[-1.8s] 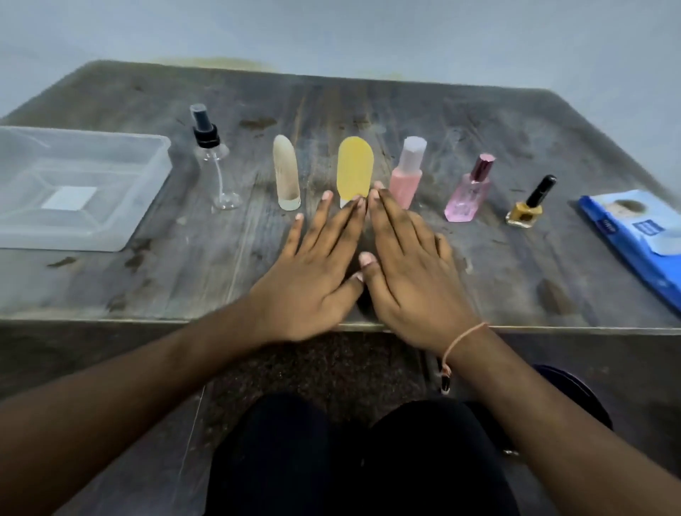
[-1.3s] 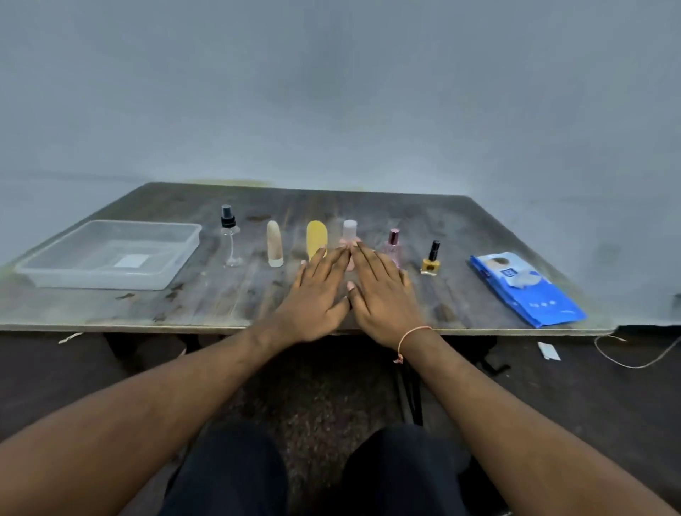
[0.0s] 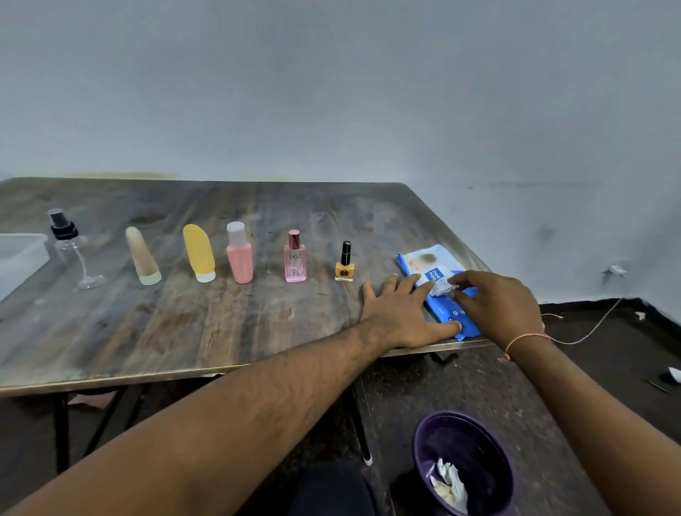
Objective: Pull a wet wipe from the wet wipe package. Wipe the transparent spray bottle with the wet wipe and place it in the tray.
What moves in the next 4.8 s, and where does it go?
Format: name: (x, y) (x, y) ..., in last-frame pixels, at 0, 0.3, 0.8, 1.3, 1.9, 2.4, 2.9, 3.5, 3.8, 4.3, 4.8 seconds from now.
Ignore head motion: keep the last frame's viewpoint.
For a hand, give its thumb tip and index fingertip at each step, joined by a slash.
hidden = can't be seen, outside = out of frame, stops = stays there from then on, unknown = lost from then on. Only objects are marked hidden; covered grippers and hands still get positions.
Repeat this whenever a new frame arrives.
white wet wipe: (441, 287) (443, 285) (443, 281) (434, 263) (265, 281) (179, 303) (180, 297) (176, 297) (178, 296) (174, 299) (174, 300)
transparent spray bottle with black nozzle: (75, 253) (75, 253) (75, 253) (75, 253) (75, 253) (75, 253) (75, 253) (77, 253) (78, 253) (127, 292) (146, 293)
left hand: (460, 321)/(429, 279) (460, 323)/(430, 280) (462, 325)/(430, 282) (453, 308)/(431, 265) (241, 325)/(248, 273) (171, 307)/(175, 309) (162, 296)/(163, 295) (71, 212)/(70, 219) (68, 216)/(72, 223) (100, 249)/(119, 248) (140, 303)/(146, 299)
right hand: (454, 289)/(454, 277) (452, 290)/(450, 266) (449, 283)/(451, 257) (446, 262)/(448, 237) (276, 283)/(275, 258) (187, 299)/(182, 283) (182, 300)/(184, 297) (182, 297)/(181, 294) (183, 296)/(183, 292) (181, 299)/(180, 295) (178, 301)/(175, 293)

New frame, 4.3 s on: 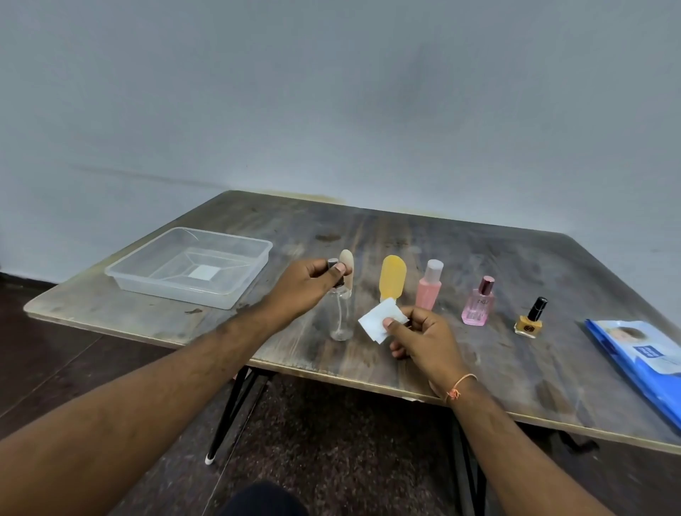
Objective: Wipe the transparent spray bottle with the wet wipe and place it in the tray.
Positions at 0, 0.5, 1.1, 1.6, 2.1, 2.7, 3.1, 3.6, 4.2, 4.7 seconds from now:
white wet wipe: (381, 320) (381, 321) (377, 316) (389, 312) (386, 317) (394, 311) (384, 316) (394, 317) (382, 318) (389, 315)
transparent spray bottle with black nozzle: (339, 304) (350, 308) (376, 310) (374, 312) (370, 304) (379, 307) (378, 305) (375, 305) (378, 301) (329, 288)
left hand: (340, 268)/(349, 269) (361, 319)/(356, 314) (370, 313)/(380, 302) (360, 308)/(380, 311) (376, 334)/(380, 313) (365, 325)/(369, 304) (366, 319)/(377, 309) (365, 308)/(381, 315) (378, 329)/(386, 337) (369, 337)/(373, 325)
right hand: (387, 322)/(385, 317) (384, 322)/(384, 315) (383, 326)/(376, 310) (392, 319)/(390, 303) (389, 325)/(384, 305) (395, 315)/(394, 303) (385, 325)/(384, 309) (392, 321)/(391, 309) (387, 326)/(385, 316) (392, 321)/(388, 311)

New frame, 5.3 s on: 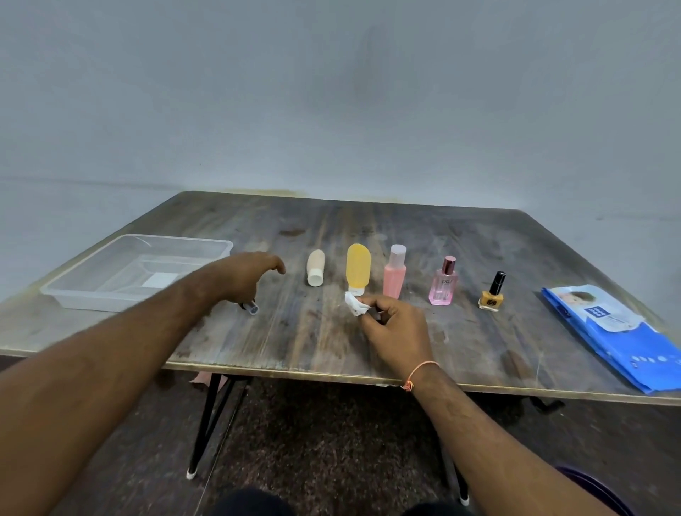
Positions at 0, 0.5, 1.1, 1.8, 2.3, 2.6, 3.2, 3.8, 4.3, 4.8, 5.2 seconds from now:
white wet wipe: (355, 304) (357, 304) (362, 299) (368, 289) (370, 284) (378, 284) (382, 288) (377, 283) (369, 286) (359, 289) (360, 299)
transparent spray bottle with black nozzle: (247, 304) (245, 293) (340, 294) (343, 296) (344, 297) (349, 301) (354, 301) (346, 302) (345, 306) (344, 304) (342, 297)
left hand: (250, 304)/(279, 270) (224, 291)/(257, 281) (337, 299)/(348, 294) (332, 305)/(347, 301) (339, 304)/(348, 298) (349, 316)/(353, 289) (347, 309)/(355, 292) (351, 309)/(352, 294) (351, 310)/(353, 293) (346, 309)/(351, 300) (332, 300)/(344, 319)
right hand: (353, 304)/(351, 301) (354, 301)/(353, 300) (361, 302)/(362, 290) (368, 290)/(363, 282) (368, 300)/(361, 292) (365, 294)/(358, 297) (364, 295)/(362, 305) (372, 293)/(374, 281) (373, 294)/(373, 287) (370, 298)/(367, 289) (364, 305)/(359, 299)

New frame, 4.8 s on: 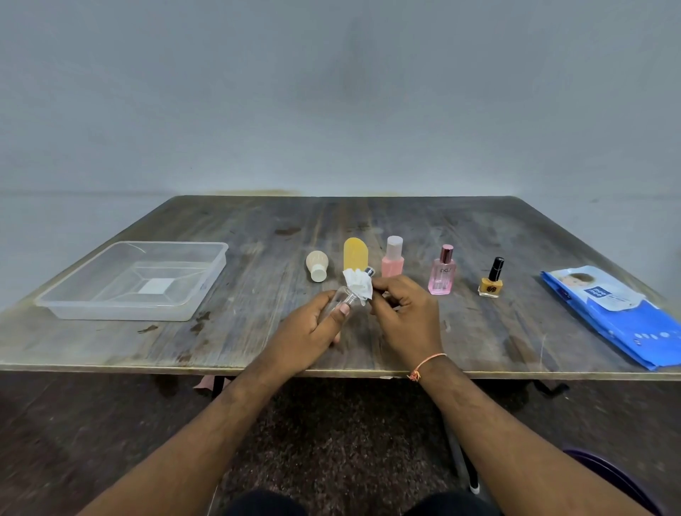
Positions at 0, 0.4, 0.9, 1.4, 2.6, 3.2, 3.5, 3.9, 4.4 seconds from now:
left hand: (345, 303)/(350, 295) (331, 294)/(344, 314) (338, 297)/(345, 283) (352, 315)/(345, 282) (349, 312)/(344, 287) (348, 308)/(342, 284) (346, 308)/(342, 286) stops

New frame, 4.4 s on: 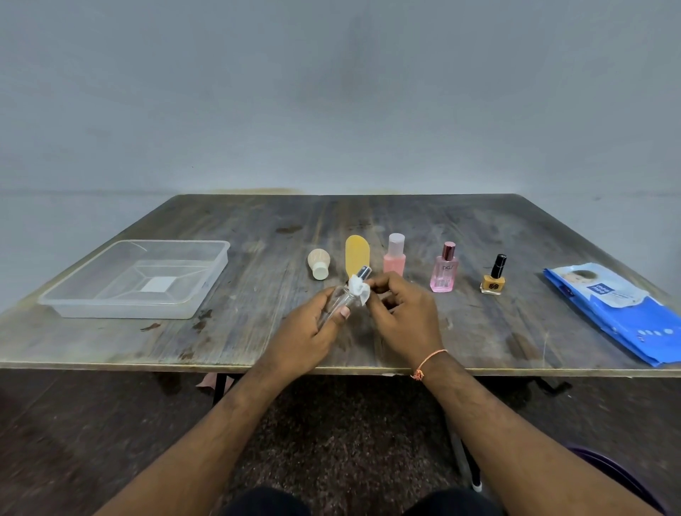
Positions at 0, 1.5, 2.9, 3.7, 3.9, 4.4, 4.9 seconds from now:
white wet wipe: (359, 288) (374, 282) (359, 289) (363, 285) (355, 293) stops
left hand: (345, 307)/(347, 288) (332, 292)/(342, 285) (347, 304)/(341, 282) (345, 299)/(339, 280) (344, 301)/(341, 282) (343, 299)/(343, 284) (339, 294)/(349, 285)
right hand: (364, 291)/(365, 288) (377, 284)/(379, 280) (367, 291)/(367, 287) (370, 288)/(370, 284) (365, 297)/(361, 290) stops

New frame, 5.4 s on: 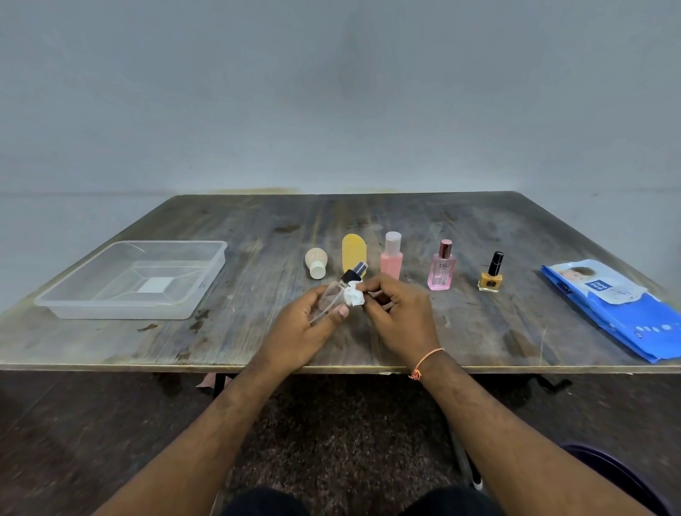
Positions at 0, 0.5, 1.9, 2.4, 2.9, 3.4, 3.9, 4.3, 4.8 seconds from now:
white wet wipe: (353, 294) (354, 295) (353, 294) (358, 292) (362, 287) (363, 288) (363, 282) (369, 277) (367, 282)
left hand: (345, 308)/(340, 286) (329, 287)/(337, 286) (335, 294)/(346, 292) (335, 288)/(346, 302) (343, 294)/(333, 294) (328, 288)/(341, 289) (338, 294)/(346, 307) stops
right hand: (363, 294)/(359, 289) (363, 297)/(359, 295) (363, 294)/(359, 287) (365, 290)/(364, 285) (364, 290)/(367, 287) (378, 287)/(369, 287) (364, 290)/(367, 280) (368, 287)/(367, 274) (366, 293)/(365, 282)

